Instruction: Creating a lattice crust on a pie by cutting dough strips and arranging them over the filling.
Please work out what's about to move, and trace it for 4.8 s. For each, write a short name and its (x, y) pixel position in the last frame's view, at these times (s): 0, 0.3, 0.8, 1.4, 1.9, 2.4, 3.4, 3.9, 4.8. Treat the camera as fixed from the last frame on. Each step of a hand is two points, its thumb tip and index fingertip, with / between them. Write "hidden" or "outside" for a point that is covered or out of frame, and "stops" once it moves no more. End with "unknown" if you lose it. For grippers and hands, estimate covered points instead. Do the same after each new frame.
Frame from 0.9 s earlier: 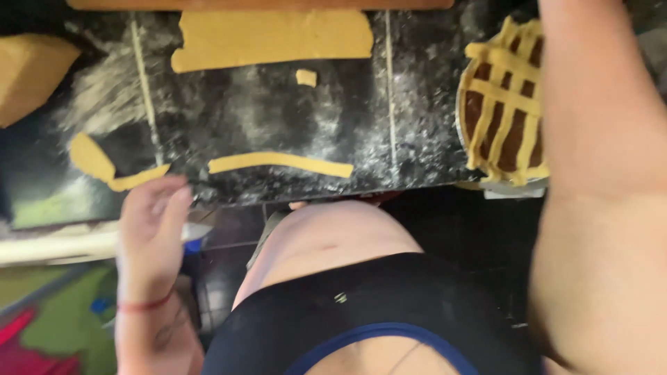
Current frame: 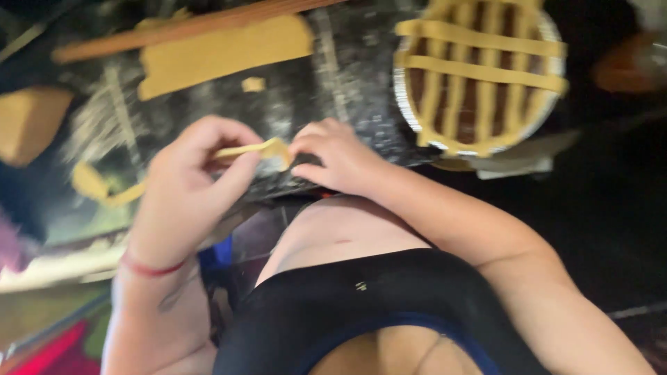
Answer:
long dough strip: (266, 147) (372, 119) (489, 96) (472, 107) (492, 96) (478, 100) stops
left hand: (253, 154)/(255, 149) (352, 127)/(348, 112) (448, 79)/(447, 65) (415, 86)/(410, 82) (425, 80)/(419, 77) (409, 87)/(390, 80) (405, 88)/(399, 101) (370, 81)/(376, 105) (361, 66)/(369, 91)
right hand: (296, 170)/(292, 158) (357, 169)/(354, 136) (552, 114)/(551, 110) (537, 109)/(549, 104) (564, 100)/(576, 100) (543, 104)/(557, 105) (535, 111)/(542, 117) (546, 85)/(546, 85) (562, 51)/(557, 68)

